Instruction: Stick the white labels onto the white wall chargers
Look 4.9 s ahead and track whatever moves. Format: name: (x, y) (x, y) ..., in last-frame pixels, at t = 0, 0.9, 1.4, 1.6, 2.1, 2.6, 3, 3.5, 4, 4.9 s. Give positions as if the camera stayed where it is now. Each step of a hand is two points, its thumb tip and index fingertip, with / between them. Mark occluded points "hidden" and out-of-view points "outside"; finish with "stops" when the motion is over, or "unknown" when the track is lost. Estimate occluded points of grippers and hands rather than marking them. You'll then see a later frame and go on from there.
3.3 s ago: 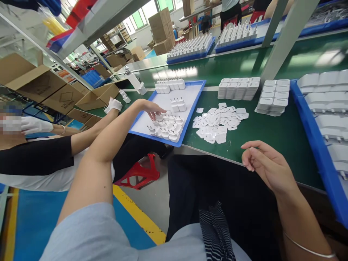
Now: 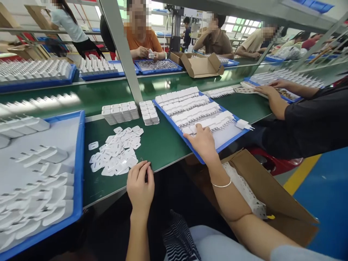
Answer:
first pair of white wall chargers: (190, 131) (205, 142) (144, 182) (93, 215) (97, 210) (96, 210) (96, 211) (95, 212) (95, 212) (104, 192)
small stack of white labels: hidden hidden hidden hidden hidden hidden (119, 142) (119, 147) (119, 151) (127, 158)
left hand: (150, 169)/(152, 164) (206, 157)/(189, 141) (165, 176)/(147, 156) (124, 197)/(108, 184) (126, 197)/(114, 186) (126, 196)/(114, 185) (125, 196)/(114, 186) (125, 196)/(115, 186) (125, 196)/(114, 185) (116, 183)/(120, 157)
right hand: (184, 135)/(195, 128) (198, 145)/(205, 132) (159, 191)/(162, 169) (131, 179)/(126, 175) (119, 159)/(111, 153) (123, 155)/(116, 147) (124, 142)/(109, 141) (113, 152)/(102, 146) (120, 153)/(113, 153) (136, 157)/(123, 158)

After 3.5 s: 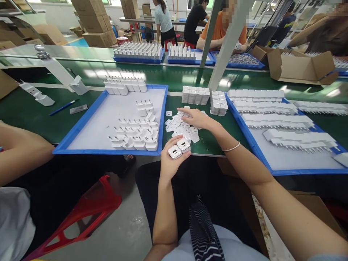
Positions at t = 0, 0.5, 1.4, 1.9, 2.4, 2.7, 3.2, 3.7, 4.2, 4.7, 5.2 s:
first pair of white wall chargers: (179, 149) (179, 148) (196, 137) (208, 140) (220, 141) (225, 143) (219, 151) (220, 153) (219, 158) (221, 159) (217, 154)
small stack of white labels: (188, 116) (184, 119) (205, 124) (216, 129) (221, 133) (223, 135) (228, 140) (227, 142) (224, 145) (223, 145) (212, 140)
left hand: (191, 152)/(185, 141) (191, 151)/(185, 140) (201, 136)/(199, 121) (214, 141)/(210, 127) (238, 147)/(222, 128) (239, 150)/(227, 129) (222, 151)/(226, 143) (235, 168)/(233, 149) (233, 173)/(231, 154) (233, 171)/(232, 153) (224, 157)/(225, 144)
right hand: (183, 118)/(176, 110) (185, 122)/(179, 119) (213, 126)/(201, 123) (223, 130)/(211, 128) (222, 144)/(218, 133) (227, 145)/(219, 135) (232, 141)/(230, 141) (238, 149)/(234, 150) (226, 142)/(223, 146) (234, 144)/(227, 146) (240, 151)/(240, 145)

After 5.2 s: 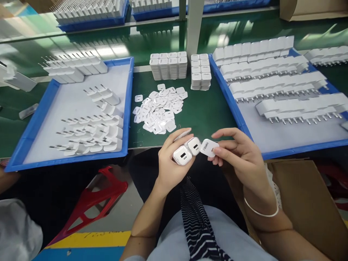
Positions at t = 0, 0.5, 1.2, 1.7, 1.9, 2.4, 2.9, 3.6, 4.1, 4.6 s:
first pair of white wall chargers: (188, 152) (192, 155) (192, 156) (193, 157) (194, 157) (193, 155) (186, 153) (195, 165) (189, 161) (193, 164)
small stack of white labels: (182, 134) (184, 138) (183, 140) (185, 141) (185, 141) (183, 139) (186, 137) (194, 146) (190, 146) hidden
white square label 1: (209, 148) (202, 149) (199, 148) (199, 149) (199, 149) (198, 147) (193, 149) (204, 163) (196, 159) hidden
white square label 2: hidden hidden hidden hidden hidden hidden hidden hidden (214, 136) (195, 160)
left hand: (198, 153)/(196, 137) (198, 152)/(196, 138) (196, 151)/(193, 138) (195, 152)/(195, 139) (196, 152)/(196, 139) (196, 152)/(196, 138) (202, 158)/(195, 140) (206, 170)/(209, 153) (201, 172)/(203, 152) (203, 175)/(205, 159)
right hand: (214, 147)/(214, 139) (207, 147)/(206, 145) (203, 145)/(204, 146) (202, 146)/(204, 147) (203, 146)/(206, 149) (201, 145)/(205, 147) (205, 143)/(201, 140) (201, 147)/(201, 138) (216, 133)/(208, 130) (192, 157)/(194, 155)

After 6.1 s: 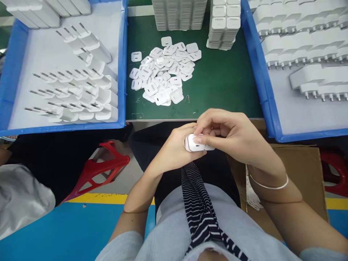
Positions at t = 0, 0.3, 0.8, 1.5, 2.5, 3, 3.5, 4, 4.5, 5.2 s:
second pair of white wall chargers: hidden hidden hidden hidden hidden hidden hidden (287, 67) (266, 90) (205, 147)
small stack of white labels: hidden hidden hidden (199, 126) hidden hidden hidden (196, 110) (221, 93) (213, 119)
left hand: (206, 152)/(207, 144) (206, 150)/(208, 145) (211, 149)/(216, 145) (210, 148)/(215, 134) unknown
right hand: (195, 141)/(197, 139) (194, 143)/(200, 142) (195, 144)/(202, 141) (195, 144)/(199, 123) (234, 173)/(223, 156) outside (337, 73)/(347, 64) (277, 76)/(301, 62) (246, 103)/(318, 70) (227, 122)/(223, 115)

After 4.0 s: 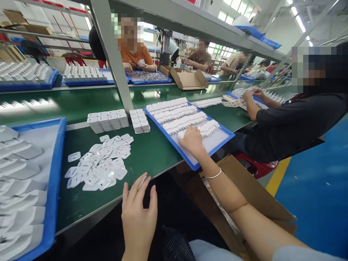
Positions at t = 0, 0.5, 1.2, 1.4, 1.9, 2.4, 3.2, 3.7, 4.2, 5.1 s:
second pair of white wall chargers: (184, 135) (171, 156) (152, 212) (154, 224) (156, 211) (154, 210) (156, 209) (158, 210) (160, 210) (161, 209)
small stack of white labels: (142, 183) (152, 167) (150, 186) (150, 193) (151, 192) (147, 193) (146, 193) (147, 193) (151, 194) (151, 194)
white square label 3: hidden hidden hidden hidden hidden (167, 181) (161, 199) stops
left hand: (154, 188)/(153, 178) (178, 179)/(159, 158) (166, 214)/(163, 190) (168, 224)/(166, 198) (170, 219)/(164, 198) (166, 211)/(159, 192) (161, 208)/(158, 190) (157, 212)/(158, 191) (157, 214)/(160, 191) (168, 210)/(163, 192)
right hand: (183, 139)/(187, 132) (168, 165)/(180, 145) (159, 184)/(157, 179) (152, 189)/(155, 186) (161, 188)/(151, 190) (168, 182)/(171, 179) (166, 200)/(159, 192) (164, 204)/(164, 186) (165, 208)/(171, 186) (162, 206)/(172, 186)

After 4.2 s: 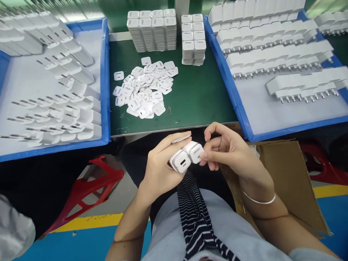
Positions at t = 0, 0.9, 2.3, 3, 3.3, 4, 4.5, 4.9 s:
white square label 3: (197, 153) (196, 150) (201, 159) (201, 158) (200, 158) (202, 161) stops
left hand: (183, 158)/(194, 141) (195, 159)/(196, 142) (199, 169)/(199, 157) (199, 171)/(198, 157) (197, 169)/(199, 155) (198, 171)/(201, 163) (199, 171)/(202, 163) (200, 172)/(199, 161)
right hand: (196, 159)/(209, 141) (194, 156)/(210, 141) (188, 156)/(185, 163) (183, 153)/(185, 158) (182, 154)/(184, 156) (181, 162)/(188, 157) (184, 158)/(188, 158) (183, 157)/(192, 155)

